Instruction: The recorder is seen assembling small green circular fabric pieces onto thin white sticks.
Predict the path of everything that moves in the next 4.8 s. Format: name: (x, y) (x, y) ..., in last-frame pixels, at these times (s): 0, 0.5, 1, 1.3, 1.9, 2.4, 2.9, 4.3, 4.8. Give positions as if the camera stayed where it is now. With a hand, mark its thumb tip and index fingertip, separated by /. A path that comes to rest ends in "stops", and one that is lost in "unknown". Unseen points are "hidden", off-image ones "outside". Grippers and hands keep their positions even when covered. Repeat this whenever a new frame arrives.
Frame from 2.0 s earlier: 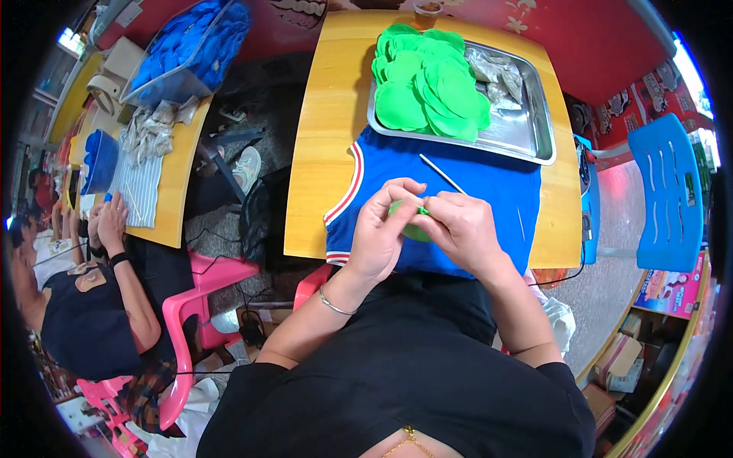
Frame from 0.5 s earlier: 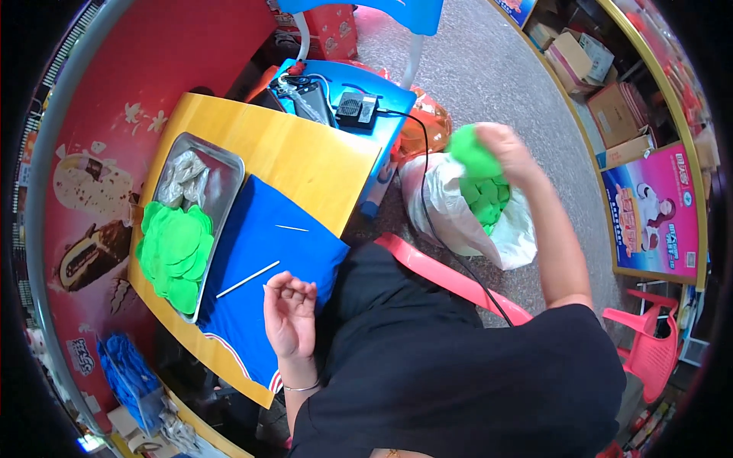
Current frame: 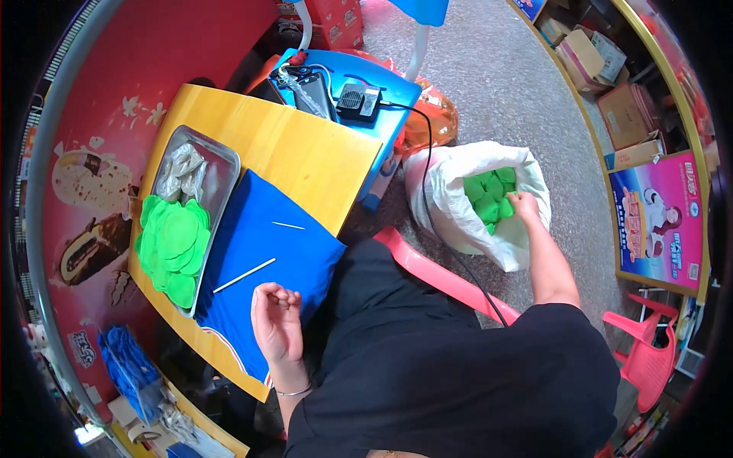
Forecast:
green round fabric piece: hidden hidden (172, 247) (172, 247) (185, 234) (175, 240) (218, 350) (230, 350) (233, 353)
left hand: (260, 289)/(275, 287) (253, 303)/(263, 299) (218, 351)/(206, 353) (225, 344)/(212, 348) (227, 343)/(213, 348) (225, 347)/(214, 343) (225, 344)/(219, 334) (247, 335)/(238, 339) (238, 334)/(231, 338)
right hand: (510, 192)/(517, 200) (501, 183)/(504, 181) (526, 110)/(528, 112) (359, 78)/(364, 75) (203, 225)/(193, 206) (182, 221)/(185, 211) (229, 325)/(225, 316) (248, 336)/(235, 330) (238, 336)/(234, 330)

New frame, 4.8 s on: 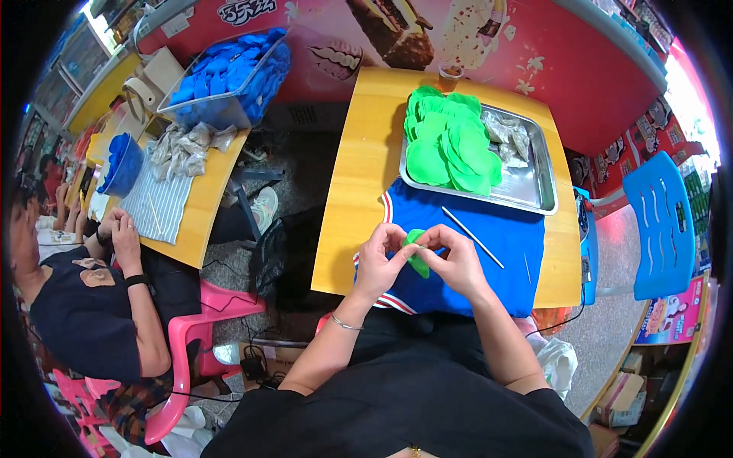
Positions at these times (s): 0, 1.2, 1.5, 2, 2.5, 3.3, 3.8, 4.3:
green round fabric piece: (417, 251) (410, 228) (403, 229) (407, 224) (399, 233) (409, 235) (406, 238) (413, 233)
left hand: (418, 243)/(407, 235) (414, 240)/(417, 234) (407, 240)/(405, 234) (398, 228)/(398, 228) (396, 233)/(394, 229) (411, 239)/(414, 233) (400, 231)/(401, 225) (407, 238)/(408, 237)
right hand: (424, 247)/(425, 239) (428, 226)/(427, 213) (417, 232)/(422, 220) (419, 228)/(425, 218) (413, 233)/(417, 225) (427, 227)/(428, 220) (420, 244)/(418, 229) (428, 226)/(429, 214)

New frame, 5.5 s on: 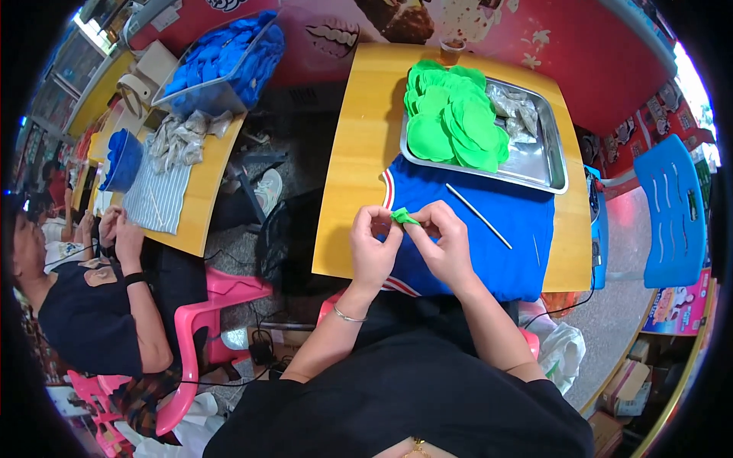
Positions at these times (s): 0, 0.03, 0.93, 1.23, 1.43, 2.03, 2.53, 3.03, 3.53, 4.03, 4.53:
green round fabric piece: (403, 216) (403, 216) (419, 234) (428, 232) (427, 223) (427, 239) (428, 231) (429, 232) (431, 226) (445, 228) (449, 236)
left hand: (402, 219)/(393, 212) (400, 218)/(393, 212) (407, 222)/(409, 218) (388, 222)/(394, 227) (424, 234)/(409, 214) (425, 234)/(423, 228) (420, 230)/(421, 224) (416, 229)/(421, 226) (432, 224)/(422, 216) (441, 231)/(424, 207) (437, 230)/(439, 224)
right hand: (414, 221)/(417, 220) (412, 223)/(416, 222) (426, 231)/(434, 232) (440, 223)/(446, 224) (441, 219)/(445, 221) (433, 241)/(441, 238) (432, 240)/(441, 233) (433, 237)/(441, 241) (446, 226)/(447, 231) (451, 220)/(453, 215) (456, 219)/(456, 212)

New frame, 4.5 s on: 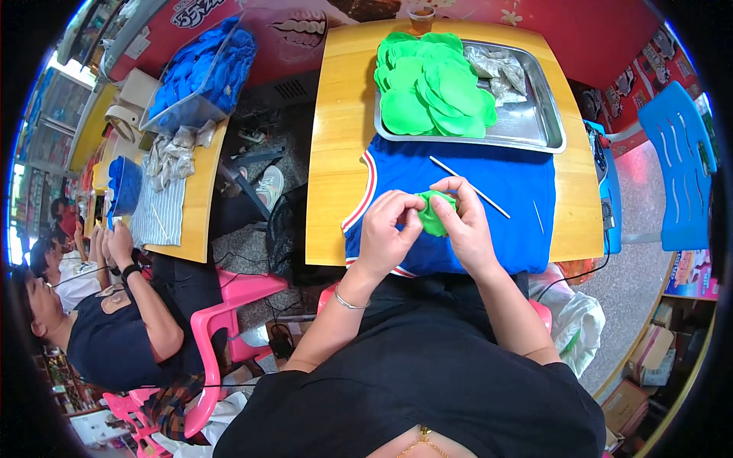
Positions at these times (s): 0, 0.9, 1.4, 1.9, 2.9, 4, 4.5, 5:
green round fabric piece: (434, 213) (430, 213) (430, 235) (433, 258) (407, 243) (420, 250) (409, 240) (420, 251)
left hand: (421, 208)/(422, 201) (427, 218)/(417, 192) (422, 229)/(432, 227) (416, 249)/(428, 252) (401, 234)/(396, 237) (406, 263)/(415, 253) (388, 244)/(396, 228) (411, 258)/(408, 251)
right hand: (439, 194)/(439, 186) (437, 191)/(430, 185) (429, 199)/(413, 198) (431, 226)/(428, 234) (425, 216)/(433, 218) (430, 219)/(438, 220) (432, 220)/(441, 223) (425, 216)/(436, 224)

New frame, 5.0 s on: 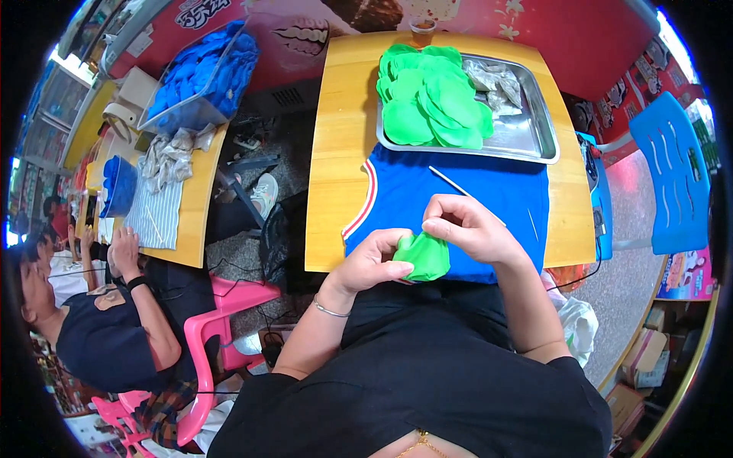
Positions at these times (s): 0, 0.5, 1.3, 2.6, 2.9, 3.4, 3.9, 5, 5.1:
green round fabric piece: (423, 256) (411, 213) (387, 195) (416, 213) (419, 218) (415, 223) (412, 221) (393, 233) (392, 232)
thin white stick: (463, 191) (463, 191) (454, 189) hidden hidden hidden hidden (405, 219) (406, 219)
left hand: (414, 263)/(410, 257) (395, 214)/(398, 185) (365, 179)/(382, 173) (405, 215)/(411, 207) (412, 225)/(419, 216) (412, 225)/(418, 186) (398, 216)/(407, 203) (392, 220)/(406, 212) (383, 218)/(403, 206)
right hand: (428, 222)/(438, 230) (431, 206)/(444, 214) (474, 199)/(468, 187) (443, 233)/(445, 223) (443, 233)/(441, 227) (449, 235)/(443, 228) (440, 234)/(437, 224) (433, 235)/(423, 224) (431, 235)/(422, 224)

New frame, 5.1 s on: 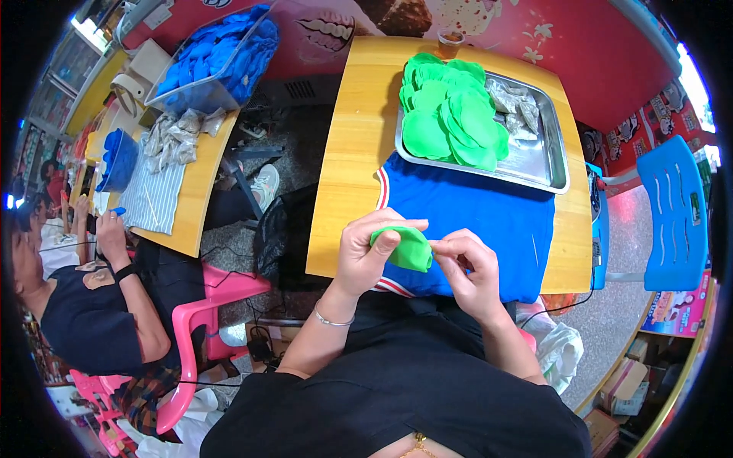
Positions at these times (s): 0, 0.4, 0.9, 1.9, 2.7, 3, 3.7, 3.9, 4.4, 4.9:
green round fabric piece: (407, 247) (402, 240) (396, 236) (433, 239) (424, 253) (422, 255) (426, 253) (430, 249) (462, 238) (467, 248)
left hand: (401, 234)/(419, 222) (373, 221)/(414, 209) (334, 198)/(411, 186) (407, 235)/(412, 228) (416, 248)/(423, 235) (418, 253)/(423, 242) (417, 241)/(429, 224) (425, 239)/(437, 220) (443, 221)/(457, 208) (463, 236)/(471, 220)
right hand: (441, 253)/(435, 242) (444, 262)/(437, 248) (439, 254)/(432, 243) (444, 261)/(442, 236) (440, 258)/(435, 238) (441, 258)/(440, 230) (445, 258)/(437, 240) (454, 254)/(446, 247) (489, 245)/(481, 232) (492, 252)/(481, 234)

